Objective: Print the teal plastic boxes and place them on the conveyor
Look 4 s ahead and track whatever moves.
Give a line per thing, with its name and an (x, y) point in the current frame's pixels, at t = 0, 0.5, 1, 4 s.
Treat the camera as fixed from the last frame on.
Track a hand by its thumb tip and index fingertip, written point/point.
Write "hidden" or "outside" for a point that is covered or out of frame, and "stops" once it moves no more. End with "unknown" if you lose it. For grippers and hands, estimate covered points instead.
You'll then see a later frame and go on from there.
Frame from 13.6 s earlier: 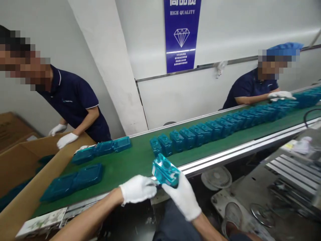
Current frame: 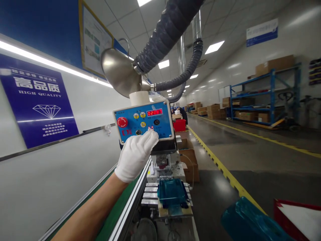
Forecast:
teal plastic box: (172, 192) (172, 192) (172, 192) outside
left hand: (149, 142)/(155, 135) (151, 192)/(153, 178) unknown

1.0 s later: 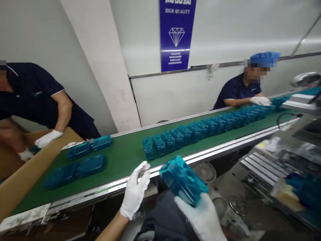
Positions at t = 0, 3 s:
teal plastic box: (306, 189) (195, 180)
left hand: (150, 172)/(147, 165) (145, 162)/(138, 150)
right hand: (179, 196)/(180, 184) (179, 188)/(186, 181)

